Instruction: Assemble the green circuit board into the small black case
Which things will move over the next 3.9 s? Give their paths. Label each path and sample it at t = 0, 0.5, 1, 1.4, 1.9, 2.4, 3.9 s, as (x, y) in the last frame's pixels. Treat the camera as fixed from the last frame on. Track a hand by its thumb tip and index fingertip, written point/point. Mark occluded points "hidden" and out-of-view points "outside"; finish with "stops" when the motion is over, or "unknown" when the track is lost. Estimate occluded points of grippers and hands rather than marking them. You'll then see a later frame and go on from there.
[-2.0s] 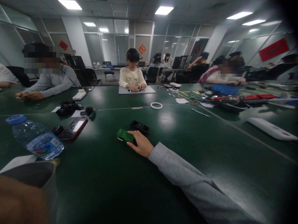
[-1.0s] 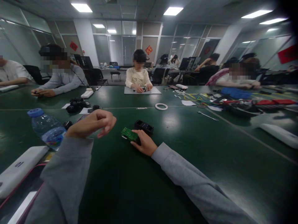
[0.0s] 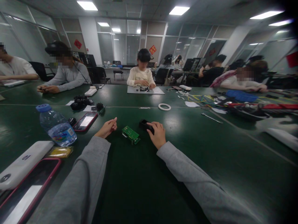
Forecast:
green circuit board: (131, 134) (131, 134) (131, 134) (131, 134) (131, 134) (131, 134) (136, 131)
small black case: (147, 126) (148, 126) (149, 125) (152, 127) (190, 137) (264, 155) (264, 155)
right hand: (149, 130)/(148, 124) (153, 125)/(153, 124) (153, 125)/(152, 124) (154, 130)/(157, 123) unknown

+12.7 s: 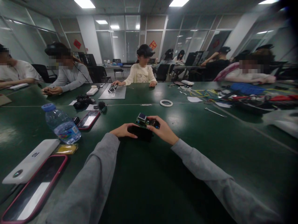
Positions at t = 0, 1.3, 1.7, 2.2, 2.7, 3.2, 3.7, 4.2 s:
green circuit board: (148, 121) (159, 109) (150, 119) (145, 123) (146, 124) stops
small black case: (140, 133) (140, 127) (140, 126) (139, 126) (140, 128) stops
left hand: (136, 138)/(140, 128) (135, 144)/(139, 122) (140, 132)/(135, 115) (142, 134)/(137, 118) unknown
right hand: (148, 127)/(147, 119) (158, 112)/(160, 105) (150, 122)/(151, 116) (146, 126)/(147, 119) (148, 127)/(145, 120) (147, 129)/(144, 121) stops

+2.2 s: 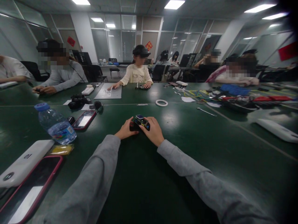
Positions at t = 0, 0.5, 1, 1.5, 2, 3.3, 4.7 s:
right hand: (142, 125)/(143, 119) (144, 126)/(141, 119) (144, 128)/(140, 121) (144, 129)/(140, 121) (144, 129)/(141, 120) (150, 115)/(140, 125) (141, 129)/(139, 122)

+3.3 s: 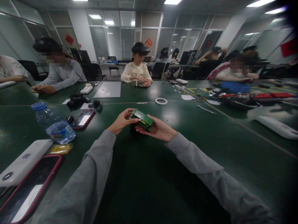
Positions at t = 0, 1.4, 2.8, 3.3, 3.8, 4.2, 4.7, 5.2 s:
green circuit board: (142, 120) (139, 123) (138, 123) (140, 124) (138, 126) stops
left hand: (138, 121)/(137, 111) (135, 134)/(137, 124) (136, 134)/(137, 116) (134, 135)/(139, 120) (133, 135)/(138, 120) (133, 135)/(138, 122) (133, 135)/(137, 124) (132, 135)/(137, 124)
right hand: (148, 114)/(139, 123) (140, 127)/(138, 121) (139, 127)/(139, 121) (140, 129)/(138, 122) (138, 130)/(138, 124) stops

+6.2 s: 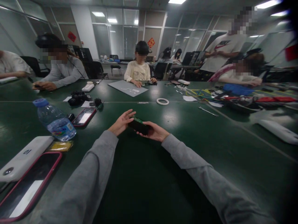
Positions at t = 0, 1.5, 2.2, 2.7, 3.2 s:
green circuit board: (139, 121) (129, 122) stops
small black case: (139, 128) (140, 118) (141, 120) (181, 127) (252, 140)
left hand: (132, 120)/(133, 111) (121, 113)/(131, 114) stops
right hand: (142, 124)/(138, 124) (146, 117)/(143, 113) (140, 124)/(146, 114) unknown

